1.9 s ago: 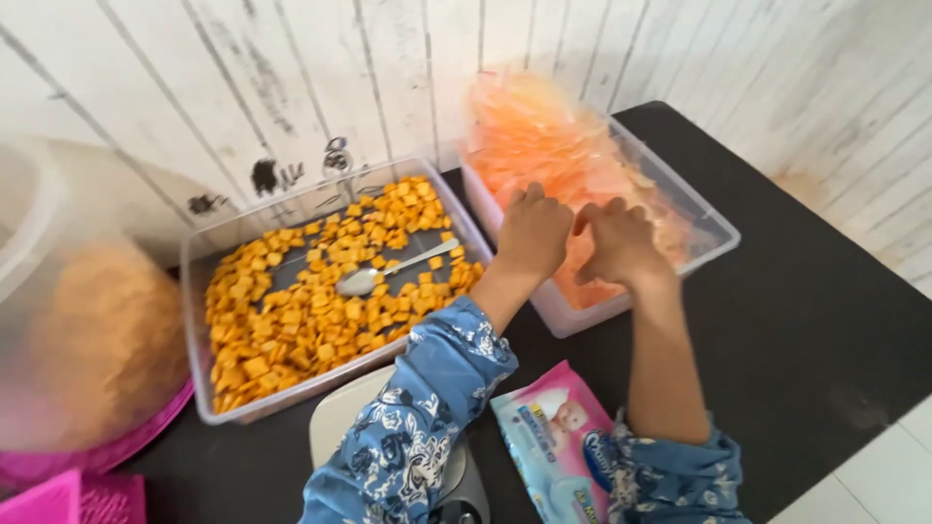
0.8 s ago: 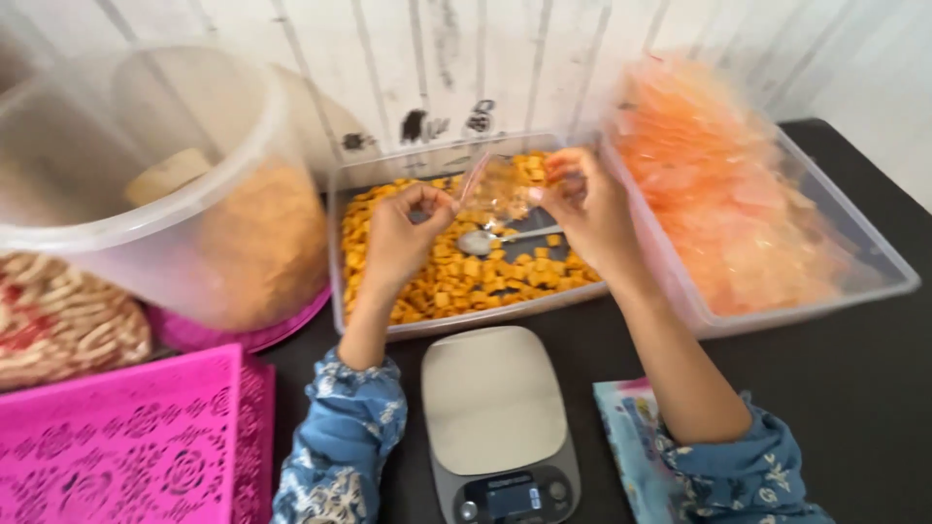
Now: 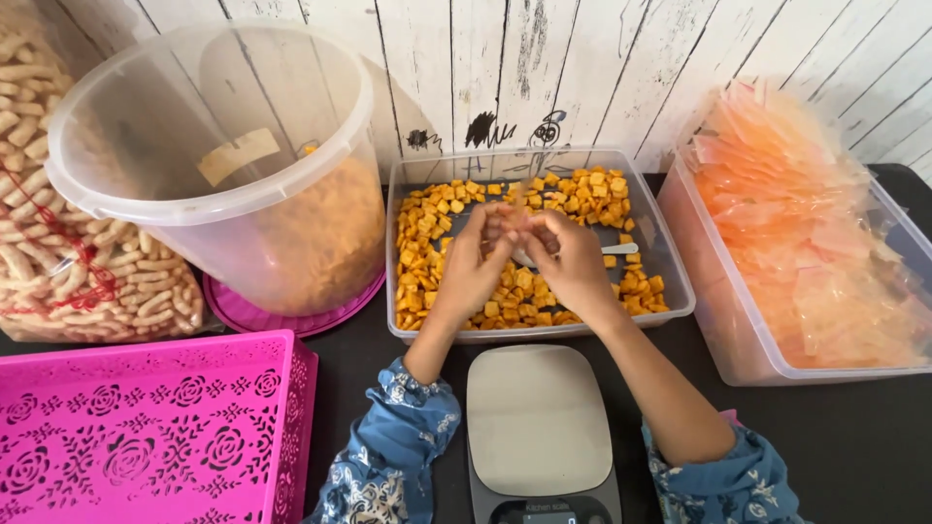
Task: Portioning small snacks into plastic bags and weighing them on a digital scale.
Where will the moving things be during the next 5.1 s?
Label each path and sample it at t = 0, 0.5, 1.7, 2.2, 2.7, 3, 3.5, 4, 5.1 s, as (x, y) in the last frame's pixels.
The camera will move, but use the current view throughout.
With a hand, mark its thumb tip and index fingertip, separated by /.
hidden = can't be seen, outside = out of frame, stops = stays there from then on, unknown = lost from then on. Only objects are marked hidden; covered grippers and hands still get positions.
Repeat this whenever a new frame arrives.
metal spoon: (604, 250) (604, 250) (604, 250) (561, 249) (561, 225) (543, 242) (570, 218) (534, 216) (555, 214)
small clear zip bag: (520, 211) (520, 223) (506, 237) (473, 231) (468, 228) (469, 234) (473, 240) (476, 243) (482, 244)
left hand: (518, 235)/(514, 210) (512, 239)/(513, 234) (532, 276)/(514, 187) (489, 238)/(485, 217) (484, 239)/(478, 218) (481, 240)/(479, 220) (478, 242)/(477, 226) (497, 248)/(485, 225) (488, 250)/(484, 223)
right hand: (519, 234)/(521, 229) (525, 235)/(524, 246) (520, 243)/(515, 238) (608, 259)/(598, 250) (597, 203)/(598, 192) (563, 212)/(552, 212) (631, 183)/(625, 170) (582, 198)/(578, 185) (607, 186)/(604, 172)

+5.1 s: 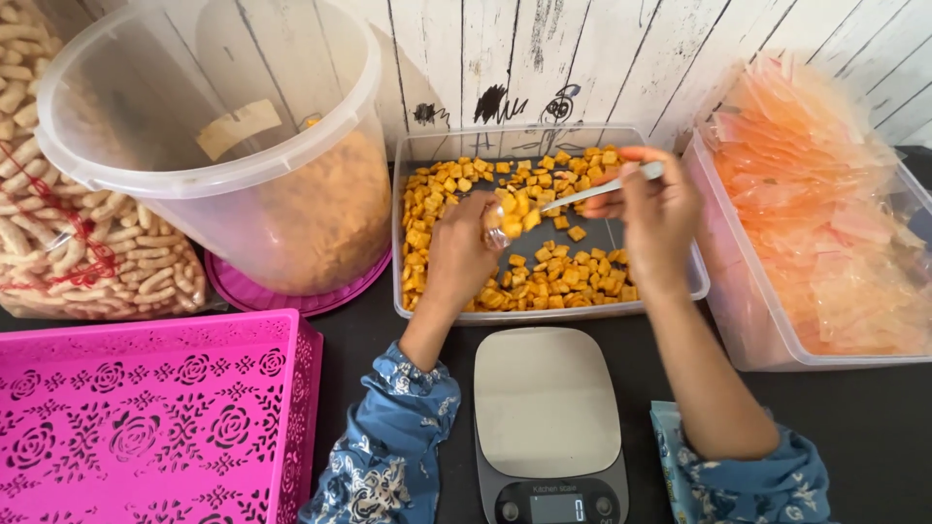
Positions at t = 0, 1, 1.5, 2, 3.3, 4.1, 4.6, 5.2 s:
metal spoon: (574, 198) (597, 183) (568, 202) (581, 222) (547, 252) stops
small clear zip bag: (495, 229) (485, 222) (495, 236) (489, 243) (544, 452) (553, 447) (512, 495) outside
left hand: (501, 234)/(498, 206) (496, 224)/(487, 200) (522, 237)/(516, 198) (486, 198)/(503, 175) (521, 370)/(528, 346) (522, 366)/(521, 339) (506, 399)/(507, 375) outside
right hand: (631, 169)/(627, 154) (686, 150)/(685, 137) (625, 176)/(619, 163) (631, 186)/(629, 173) (556, 369)/(547, 359) (580, 351)/(574, 331) (520, 374)/(518, 362) (149, 421)/(131, 407)

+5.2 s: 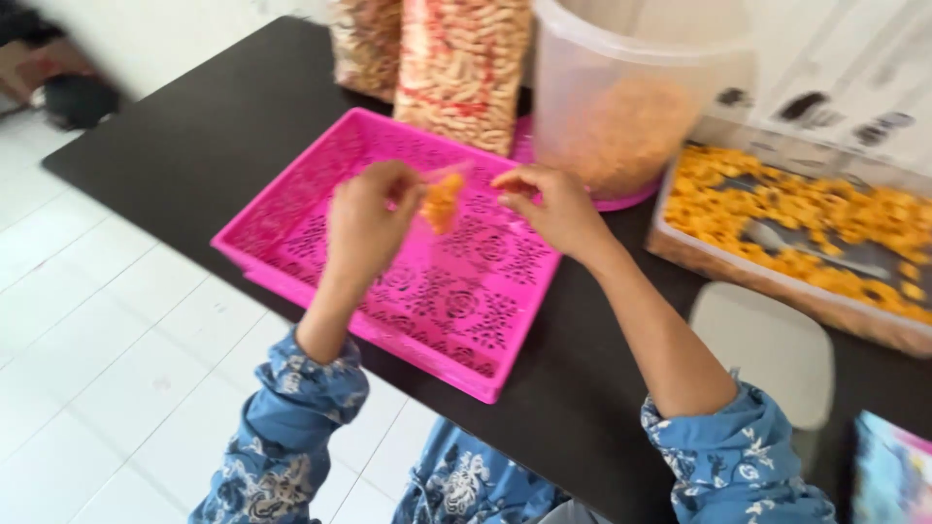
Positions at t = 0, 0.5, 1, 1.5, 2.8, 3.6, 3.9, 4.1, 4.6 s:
metal spoon: (815, 250) (815, 250) (815, 250) (815, 250) (815, 250) (815, 250) (815, 250) (815, 250) (800, 270)
small clear zip bag: (441, 199) (297, 225) (339, 218) (413, 204) hidden hidden hidden hidden hidden
small clear zip bag: hidden hidden hidden hidden outside (835, 207) (834, 221) (814, 206) (786, 198)
pink perforated plastic tray: (408, 250) (423, 250) (423, 255) (436, 238) stops
left hand: (421, 189)/(419, 185) (278, 214)/(267, 209) (348, 187)/(325, 145) (657, 147)/(676, 106) outside (829, 233)/(858, 206) (850, 270)/(892, 218) (826, 233)/(861, 191) (790, 221)/(809, 188)
right hand: (497, 200)/(493, 186) (522, 185)/(517, 182) (558, 214)/(546, 205) (843, 174)/(831, 168) outside (860, 218)/(853, 213) (846, 236)/(850, 236) (892, 200)/(891, 186) (868, 285)/(853, 273)

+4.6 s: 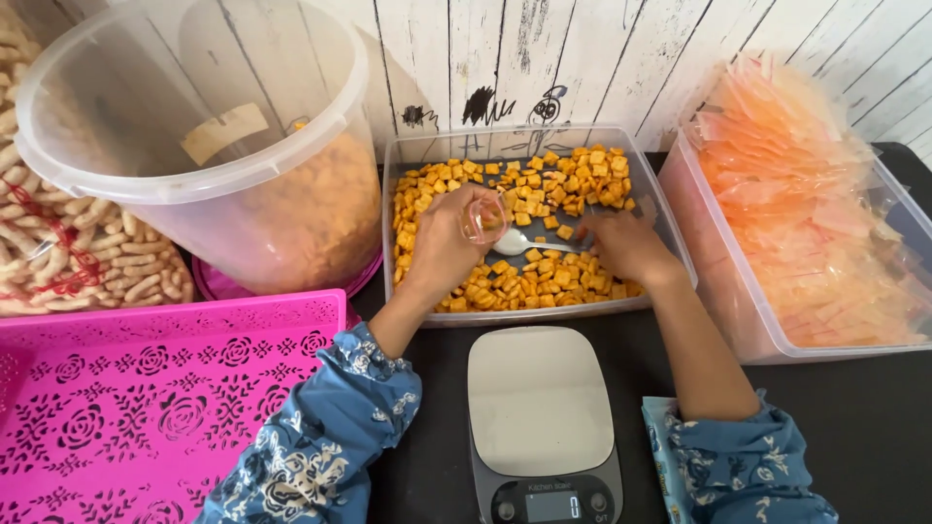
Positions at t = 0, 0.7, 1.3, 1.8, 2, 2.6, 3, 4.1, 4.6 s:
metal spoon: (548, 246) (536, 242) (576, 202) (536, 215) (543, 197) (576, 230) (595, 189) (557, 248) (557, 248)
small clear zip bag: (485, 220) (478, 221) (476, 222) (489, 229) (477, 219) (482, 220) (487, 225) (521, 322) (522, 401)
left hand: (499, 239)/(498, 204) (496, 238)/(491, 206) (492, 238)/(485, 214) (512, 248)/(498, 212) (500, 235)/(484, 209) (496, 238)/(492, 206) (507, 245)/(496, 209) (565, 288)/(559, 256) (509, 348)/(516, 323)
right hand: (594, 244)/(582, 235) (555, 216)/(548, 206) (621, 175)/(619, 155) (568, 187)/(561, 171) (590, 185)/(587, 162) (613, 186)/(609, 173) (657, 155)/(660, 136) (592, 246)/(588, 214) (553, 345)/(550, 333)

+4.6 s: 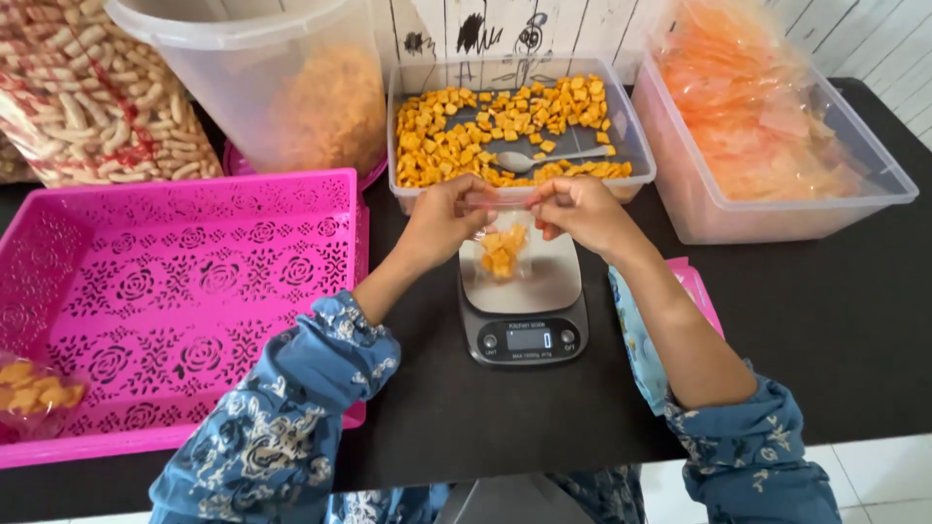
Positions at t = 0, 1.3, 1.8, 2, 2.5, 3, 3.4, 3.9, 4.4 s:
small clear zip bag: (504, 245) (515, 258) (378, 211) (71, 257) (15, 330) (41, 332) stops
left hand: (495, 215)/(501, 194) (520, 213)/(524, 204) (312, 178)/(322, 171) outside outside (448, 166)/(449, 135) (637, 149)/(653, 134) (690, 158)/(694, 144) (698, 159)/(695, 148)
right hand: (532, 212)/(529, 205) (517, 222)/(516, 200) (522, 176)/(524, 172) (533, 171)/(533, 170) (533, 165)/(535, 166) (598, 161)/(598, 160) (762, 146)/(760, 153) (786, 151)/(794, 127) (801, 134)/(790, 128)

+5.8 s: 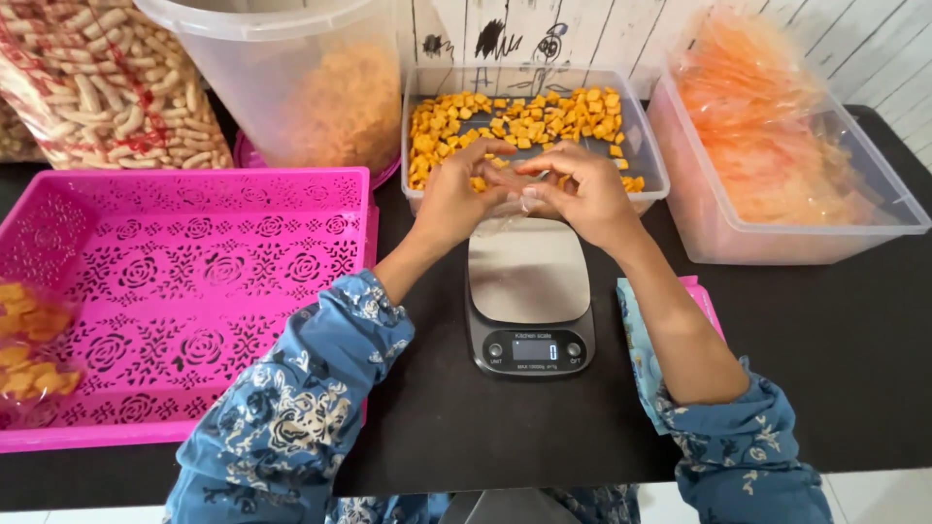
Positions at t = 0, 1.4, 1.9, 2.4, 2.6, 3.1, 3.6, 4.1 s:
metal spoon: (553, 170) (553, 170) (564, 180) (548, 169) (554, 132) (539, 149) (554, 97) (579, 54)
small clear zip bag: (511, 196) (508, 121) (473, 120) (473, 124) (473, 124) (472, 131) (487, 140) (477, 126)
left hand: (515, 197)/(523, 148) (533, 141)/(531, 113) (497, 128)/(487, 108) (495, 133)/(486, 110) (492, 136)/(483, 114) (485, 142)/(479, 123) (503, 149)/(491, 129) (502, 136)/(487, 121)
right hand: (522, 191)/(520, 167) (520, 118)/(503, 115) (595, 177)/(592, 169) (587, 173)/(583, 169) (589, 101)/(591, 98) (564, 115)/(558, 113) (590, 61)/(591, 54) (626, 34)/(627, 13)

